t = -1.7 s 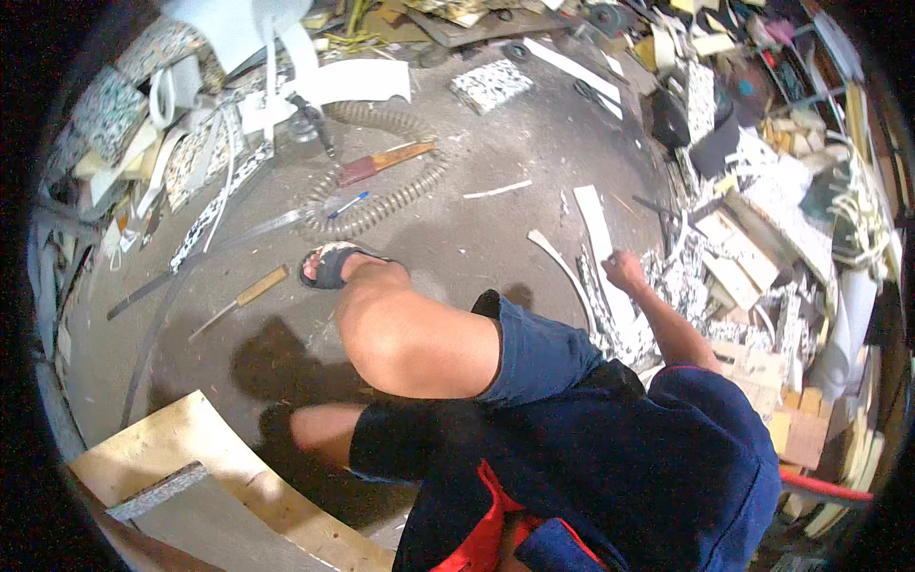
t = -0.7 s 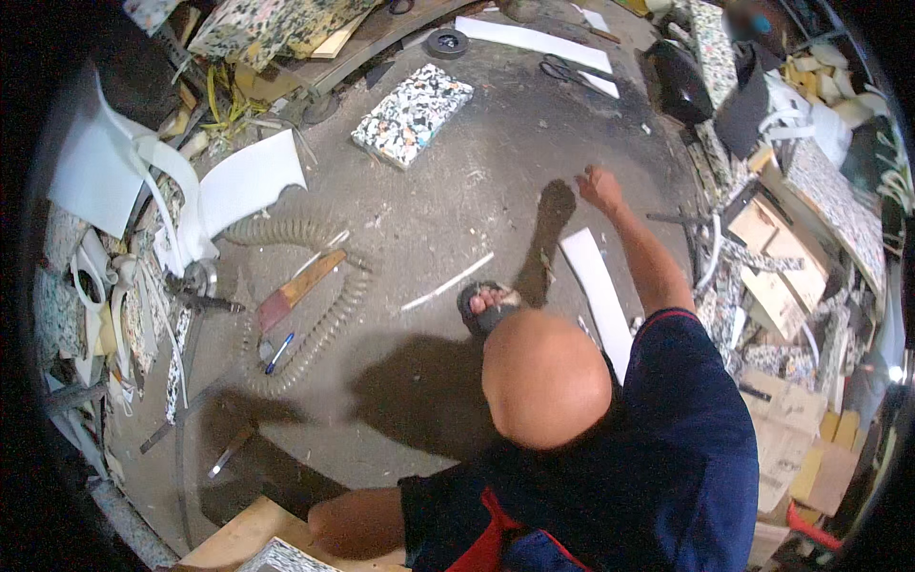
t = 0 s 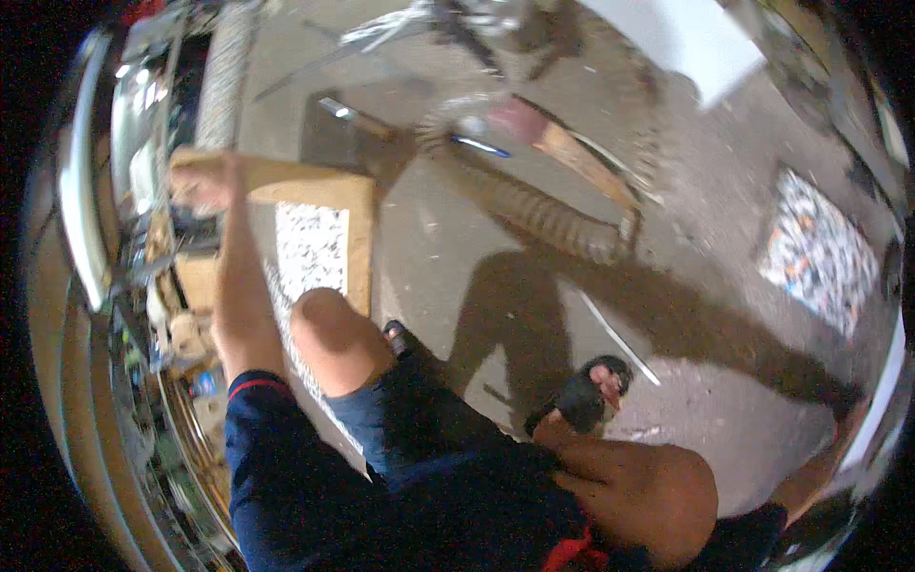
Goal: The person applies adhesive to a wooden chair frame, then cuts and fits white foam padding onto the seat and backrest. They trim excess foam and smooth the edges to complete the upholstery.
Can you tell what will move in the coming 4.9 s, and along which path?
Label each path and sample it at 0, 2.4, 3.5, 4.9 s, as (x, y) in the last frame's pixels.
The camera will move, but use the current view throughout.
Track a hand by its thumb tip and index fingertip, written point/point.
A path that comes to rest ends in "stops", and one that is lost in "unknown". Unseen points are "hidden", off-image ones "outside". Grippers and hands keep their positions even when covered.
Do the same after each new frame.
L-shaped wooden chair frame with speckled foam: (307, 243) (285, 187) (342, 153) (335, 173)
large black scissors: hidden (725, 223) (322, 117) (273, 107)
left hand: (228, 144)/(172, 177) (290, 114)/(234, 140) (427, 208)/(393, 196) (333, 118)/(280, 166)
right hand: (848, 358)/(845, 365) (731, 224)/(742, 233) (359, 107)/(379, 85) (287, 125)/(297, 89)

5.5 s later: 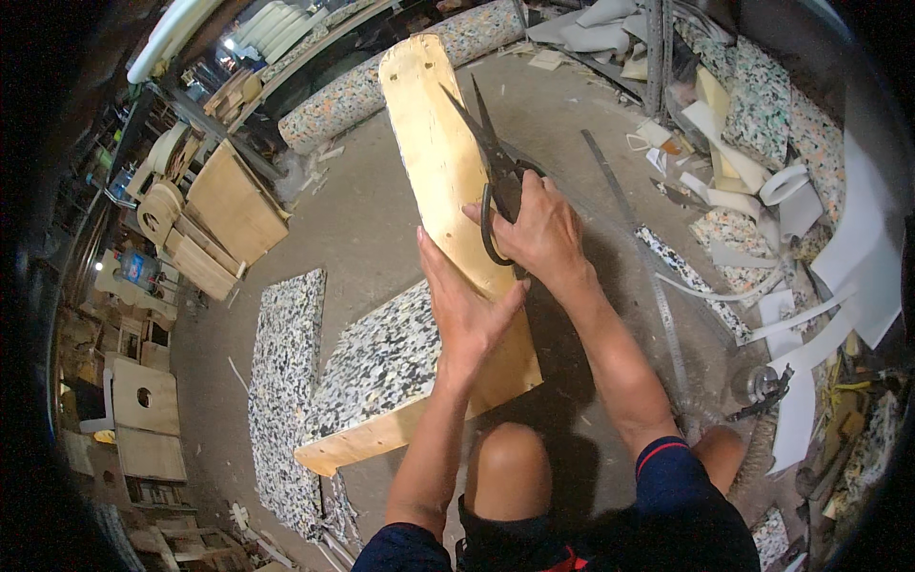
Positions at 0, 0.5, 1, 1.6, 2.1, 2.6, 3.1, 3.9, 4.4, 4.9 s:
L-shaped wooden chair frame with speckled foam: (443, 315) (436, 322) (435, 326) (430, 331) (430, 335) (426, 336) (430, 336) (428, 340) (430, 336) (433, 328)
large black scissors: (495, 164) (485, 164) (483, 157) (483, 138) (485, 136) (476, 122) (484, 118) (479, 107) (487, 77) (500, 33)
left hand: (519, 285)/(420, 231) (521, 298)/(412, 241) (524, 302)/(410, 245) (529, 309)/(413, 252) (531, 310)/(413, 252) (534, 311)/(414, 253) (536, 312)/(418, 254) (539, 315)/(418, 256) stops
right hand: (468, 211)/(523, 190) (462, 208)/(517, 193) (458, 202)/(515, 191) (453, 200)/(523, 168) (452, 205)/(527, 177) (442, 178)/(517, 162) (452, 187)/(531, 156) (440, 160)/(515, 148) (472, 128)/(535, 111) (525, 72)/(538, 23)

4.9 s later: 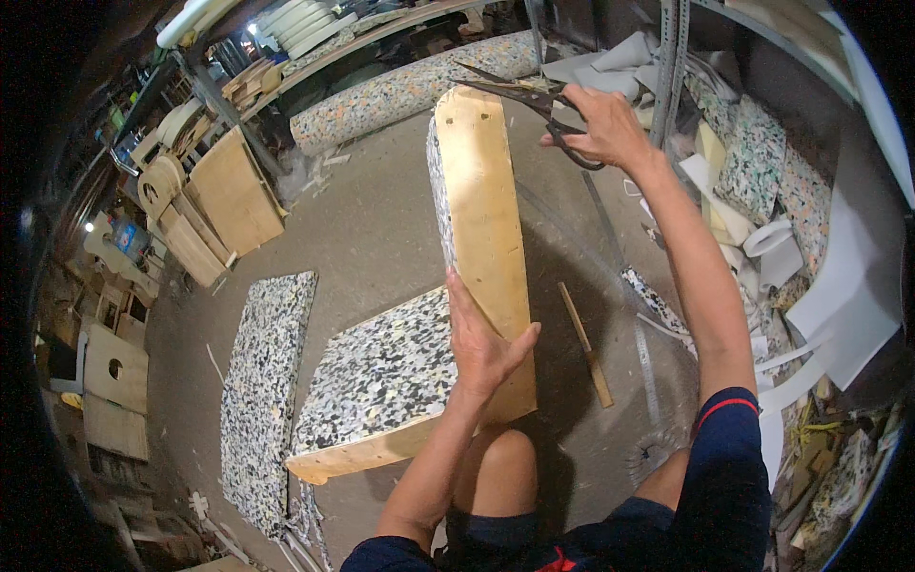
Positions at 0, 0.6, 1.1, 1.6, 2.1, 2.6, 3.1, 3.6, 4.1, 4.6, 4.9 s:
L-shaped wooden chair frame with speckled foam: (449, 329) (445, 319) (450, 318) (479, 355) (459, 352) (478, 340) (459, 335) (441, 317) (430, 308) (423, 316) (429, 327)
large black scissors: (536, 100) (525, 80) (668, 103) (724, 571) hidden hidden hidden hidden hidden hidden hidden
left hand: (533, 327)/(450, 274) (535, 330)/(454, 277) (530, 331)/(456, 273) (522, 330)/(455, 279) (540, 367)/(470, 317) (551, 408)/(501, 361) (524, 416)/(498, 368) (526, 359)/(534, 298) (520, 343)/(516, 277) (479, 347)/(458, 278) (378, 429)/(391, 433)
right hand: (548, 138)/(567, 98) (565, 93)/(558, 61) (656, 126)/(681, 125) (729, 564)/outside (721, 558)/(720, 565) (563, 386)/(605, 328) (530, 392)/(551, 366) (538, 374)/(552, 348) (539, 368)/(554, 342) (569, 331)/(598, 295) (568, 319)/(600, 283)

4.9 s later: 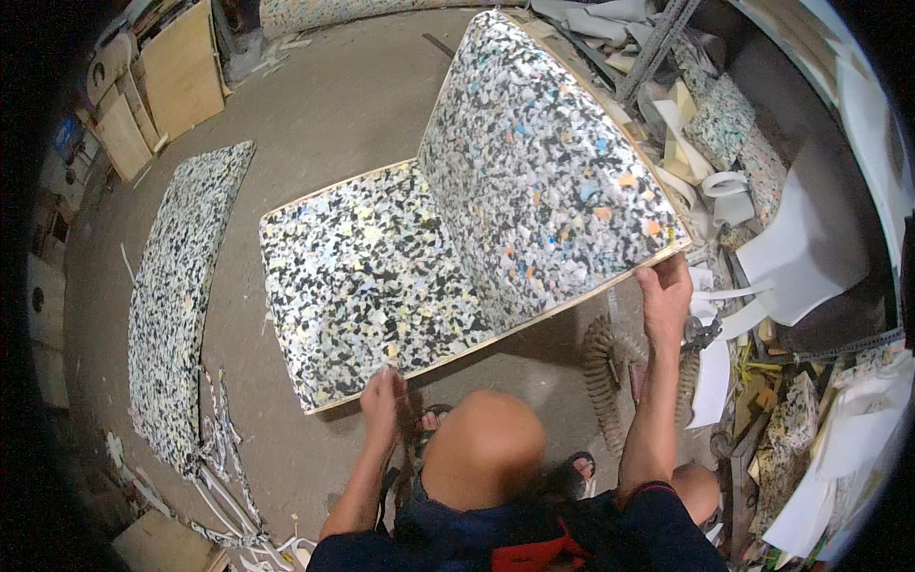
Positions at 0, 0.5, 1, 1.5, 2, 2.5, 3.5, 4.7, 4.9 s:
L-shaped wooden chair frame with speckled foam: (457, 250) (445, 276) (469, 291) (479, 241) (435, 234) (416, 238) (498, 236) (449, 211) (445, 213)
long knife with wooden handle: (551, 274) (551, 274) (551, 274) (551, 274) (551, 274) (551, 274) (551, 274) (660, 430) (658, 444)
left hand: (382, 368)/(390, 366) (317, 401)/(325, 396) (272, 341)/(270, 325) (296, 249)/(290, 237) (336, 262)/(339, 255) (321, 243)/(307, 244) (493, 229)/(464, 203) (404, 202)/(379, 175) (409, 203)/(382, 181)
right hand: (634, 265)/(655, 235) (663, 217)/(668, 208) unknown

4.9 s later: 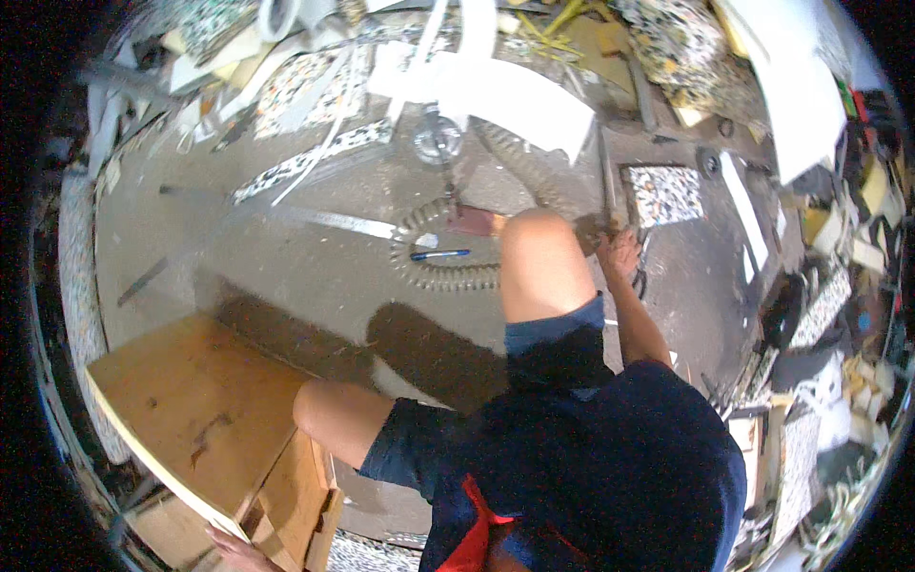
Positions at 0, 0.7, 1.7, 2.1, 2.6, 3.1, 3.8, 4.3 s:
L-shaped wooden chair frame with speckled foam: (214, 436) (221, 476) (244, 505) stops
metal adhesive spray gun: (439, 143) (459, 130) (321, 536) (311, 528) (301, 546) outside outside outside
coiled translucent air hose: (446, 277) (446, 277) outside (401, 567) outside outside outside outside
left hand: (216, 523)/(206, 523) (232, 529)/(235, 526) (532, 546)/(503, 556) (521, 552)/(505, 558) (532, 543)/(512, 550) (519, 548)/(506, 551) (508, 557)/(504, 555) (502, 555)/(509, 554)
right hand: (599, 232)/(616, 223) (456, 153)/(464, 147) (320, 561)/(301, 541) (303, 555)/(306, 536) outside/(301, 552) outside outside outside

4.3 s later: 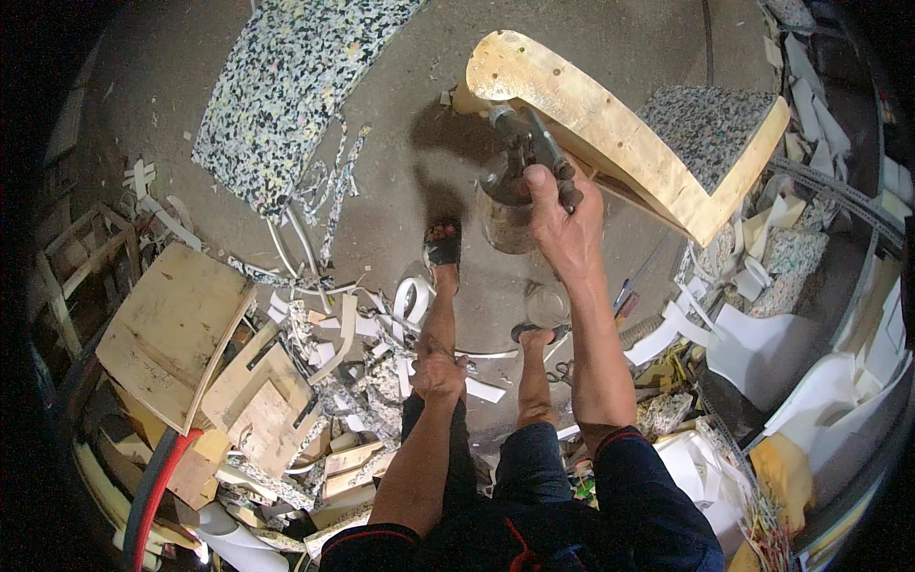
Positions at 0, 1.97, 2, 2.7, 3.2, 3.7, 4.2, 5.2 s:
metal adhesive spray gun: (520, 179) (726, 296) (729, 297) (762, 218) (791, 174) (800, 168) (786, 212) (715, 311)
coiled translucent air hose: (546, 305) (685, 339) (687, 341) (734, 283) (765, 252) (771, 241) (761, 270) (689, 364)
left hand: (464, 361)/(435, 358) (489, 358)/(457, 347) (494, 357)/(460, 347) (608, 351)/(587, 321) (617, 327)/(589, 319) (614, 325)/(586, 314) (617, 332)/(593, 322) (535, 369)/(512, 349)
right hand: (525, 170)/(533, 162) (739, 299)/(721, 292) (740, 298)/(724, 289) (773, 207)/(760, 203) (803, 159)/(788, 163) (815, 152)/(801, 161) (796, 204)/(785, 212) (727, 309)/(715, 307)

